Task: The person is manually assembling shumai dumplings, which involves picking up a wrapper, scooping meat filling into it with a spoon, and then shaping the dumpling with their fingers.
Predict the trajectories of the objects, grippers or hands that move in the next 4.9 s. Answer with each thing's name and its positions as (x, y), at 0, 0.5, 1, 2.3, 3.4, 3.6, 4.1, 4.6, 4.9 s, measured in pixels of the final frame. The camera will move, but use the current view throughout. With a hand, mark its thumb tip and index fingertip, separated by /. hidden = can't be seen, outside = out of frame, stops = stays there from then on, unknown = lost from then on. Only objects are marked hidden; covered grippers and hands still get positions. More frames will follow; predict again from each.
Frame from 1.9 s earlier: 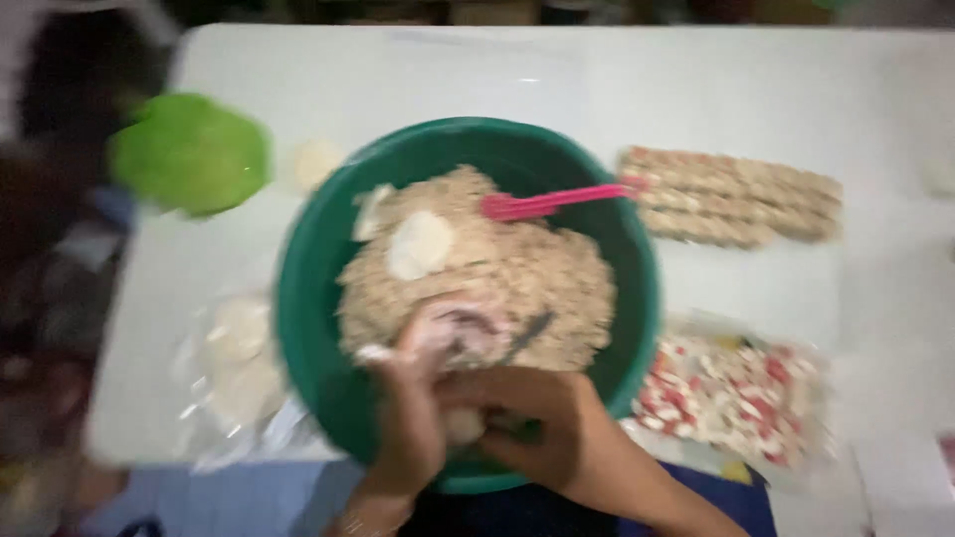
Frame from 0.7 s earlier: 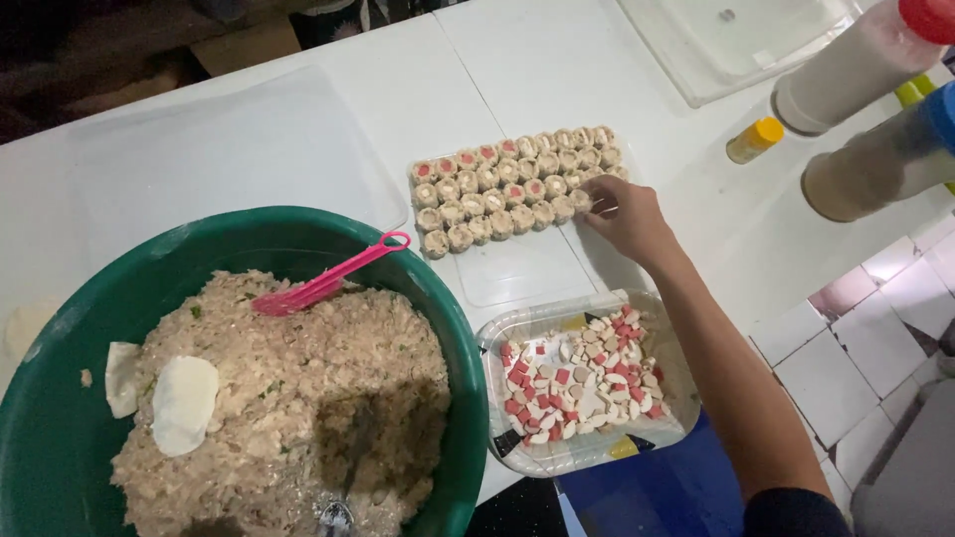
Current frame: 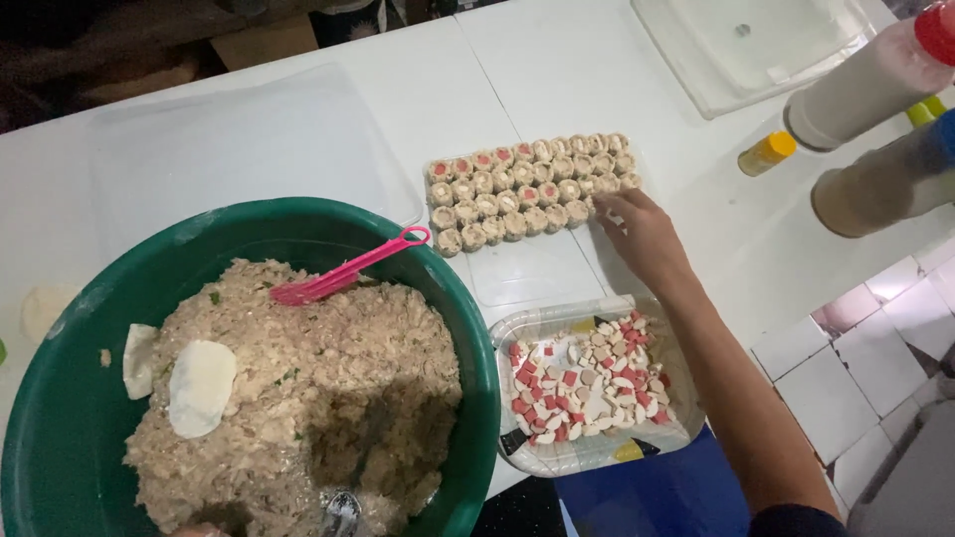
metal spoon: (354, 474) (354, 474) (354, 474) outside hidden hidden outside outside outside
shumai wrapper (dumpling): (201, 388) (201, 388) (206, 389) (67, 392) (88, 383) (82, 384) (87, 383) (86, 379) (72, 381)
right hand: (599, 221)/(597, 198) (592, 228)/(594, 202) (512, 330)/(507, 299) outside/(214, 525) (391, 532)/(391, 519) (380, 532)/outside (359, 534)/outside outside outside

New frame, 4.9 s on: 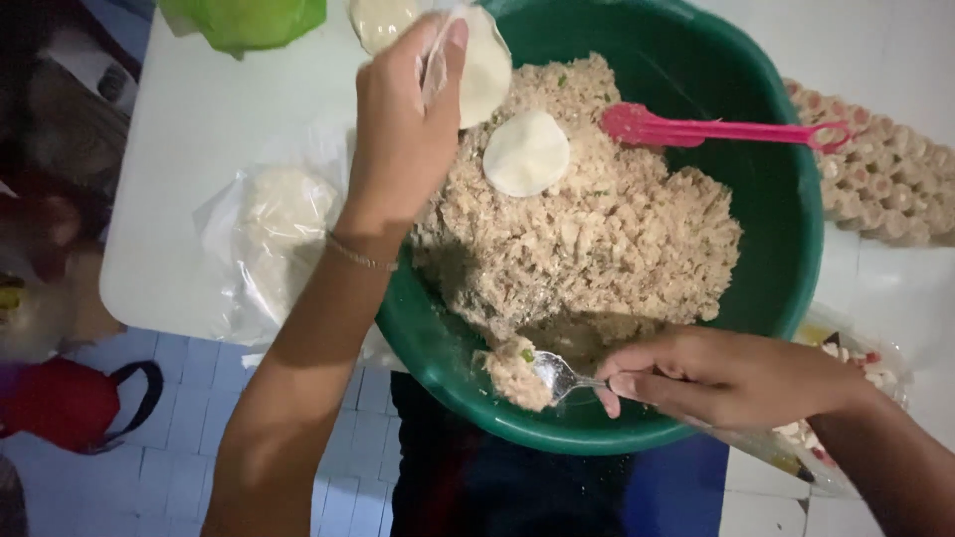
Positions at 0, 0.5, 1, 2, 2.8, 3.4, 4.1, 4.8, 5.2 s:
metal spoon: (575, 380) (665, 315) (718, 301) (744, 296) (832, 334) (700, 366) (692, 323) (684, 335) (695, 326)
shumai wrapper (dumpling): (479, 70) (628, 321) (554, 278) (579, 295) (568, 318) (577, 291) (589, 280) (596, 300) (598, 289)
left hand: (465, 36)/(473, 8) (572, 286)/(617, 281) (531, 280)/(539, 257) (547, 283)/(574, 281) (635, 353)/(621, 288) (564, 309)/(608, 277) (635, 332)/(625, 273) (639, 331)/(642, 303) (654, 331)/(659, 285)
right hand: (621, 388)/(615, 428) (707, 334)/(735, 388) (755, 351)/(775, 391) (701, 364)/(729, 392) (773, 373)/(769, 431) (735, 420)/(735, 404) (753, 381)/(739, 362) (718, 375)/(740, 392) (723, 375)/(739, 378)

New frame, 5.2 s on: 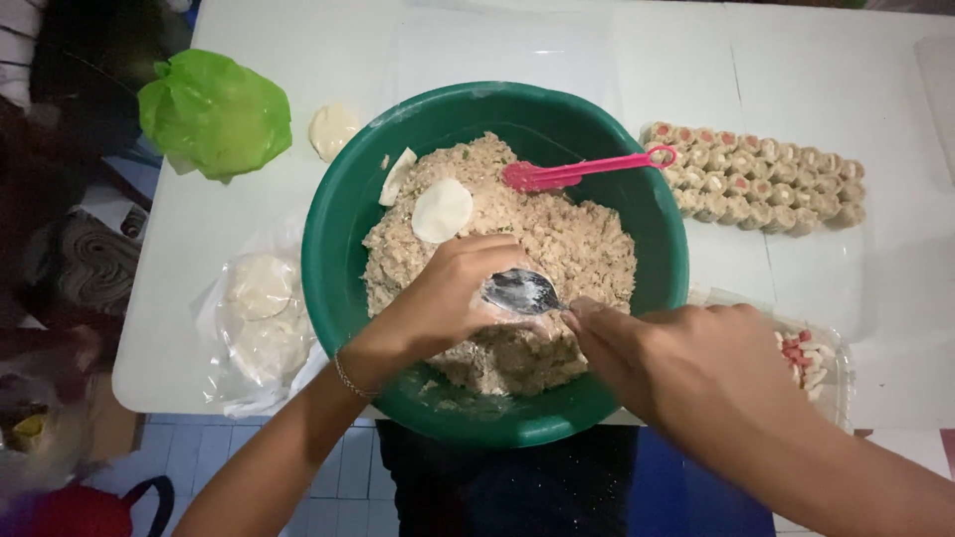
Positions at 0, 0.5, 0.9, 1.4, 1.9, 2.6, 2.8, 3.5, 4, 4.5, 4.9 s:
metal spoon: (542, 298) (564, 286) (561, 291) (561, 298) (531, 307) (543, 306) (545, 302) (525, 355) (553, 316) stops
shumai wrapper (dumpling): (492, 294) (501, 274) (500, 280) (485, 279) (486, 301) (477, 296) (490, 295) (466, 295) (455, 285) (469, 327) (542, 338)
left hand: (540, 319)/(540, 284) (521, 303)/(524, 249) (533, 319)/(532, 251) (513, 299)/(521, 268) (520, 305)/(521, 296) (515, 305)/(534, 284) (511, 310)/(531, 269) (518, 325)/(517, 281) (511, 342)/(494, 297) (351, 276)/(475, 218) (452, 291)/(498, 275)
right hand: (590, 340)/(609, 342) (609, 325)/(629, 333) (596, 331)/(619, 334) (598, 331)/(629, 347) (573, 342)/(598, 346) (585, 344)/(612, 353) (588, 342)/(607, 338) (566, 357)/(585, 350) (528, 347)/(541, 289) (483, 356)/(469, 303) (544, 368)/(544, 319)

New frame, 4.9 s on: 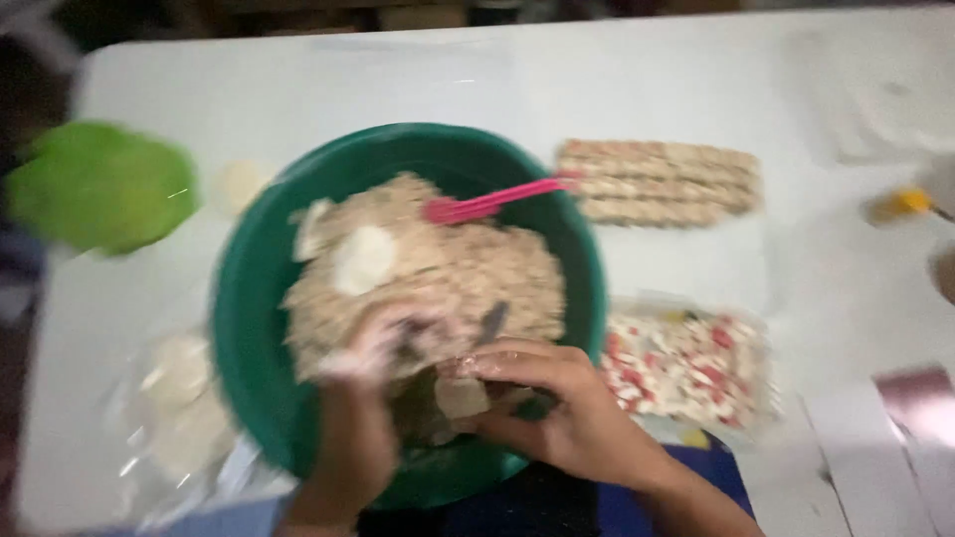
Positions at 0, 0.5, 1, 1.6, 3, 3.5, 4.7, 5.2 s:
metal spoon: (489, 331) (489, 331) (489, 331) (489, 331) (489, 331) (489, 331) (389, 374) (398, 384)
shumai wrapper (dumpling): (461, 395) (779, 221) (743, 205) (743, 203) (732, 218) (732, 218) hidden hidden
round white wrapper: (364, 260) (364, 260) (364, 260) (364, 260) (364, 260) (371, 261) (307, 230) (297, 214)
left hand: (375, 353)/(423, 324) (297, 400)/(322, 378) (274, 378)/(300, 358) (244, 410)/(272, 386) (362, 327)/(354, 290) (375, 256)/(378, 250) (283, 216)/(296, 226) (264, 208)/(279, 229)
right hand: (469, 424)/(461, 374) (766, 226)/(772, 214) (744, 228)/(753, 194) (749, 217)/(744, 195) (740, 228)/(746, 182) (525, 323)/(526, 289) (461, 393)/(413, 383) (442, 400)/(457, 420)

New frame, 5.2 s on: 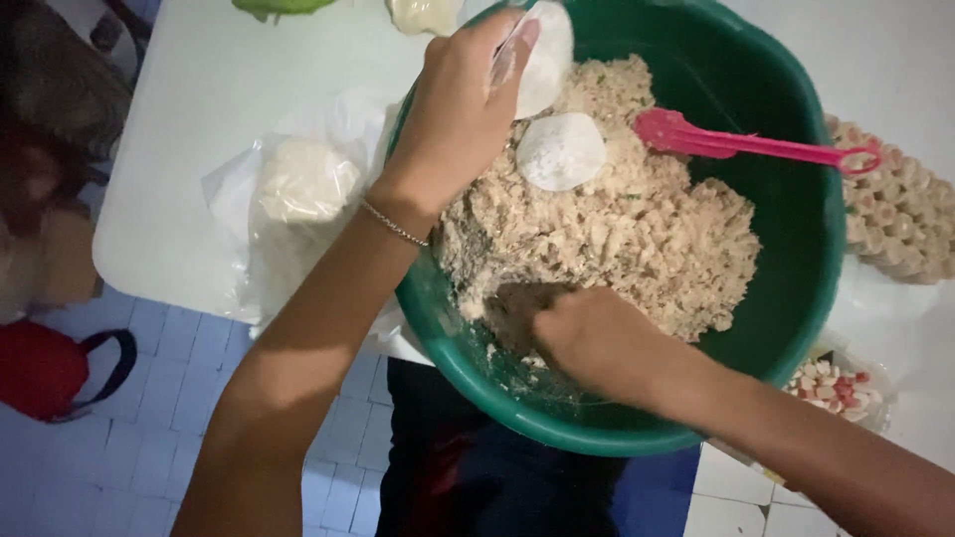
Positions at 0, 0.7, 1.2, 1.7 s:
metal spoon: (535, 302) (544, 321) (549, 319) (527, 350)
round white wrapper: (539, 58) (520, 107) (525, 126) (529, 117)
left hand: (534, 33)/(522, 70) (519, 101)/(517, 68) (521, 107)/(526, 99) (516, 98)/(529, 79)
right hand: (563, 335)/(579, 365) (634, 356)/(642, 368) (621, 358)/(570, 327) (582, 378)/(613, 397)

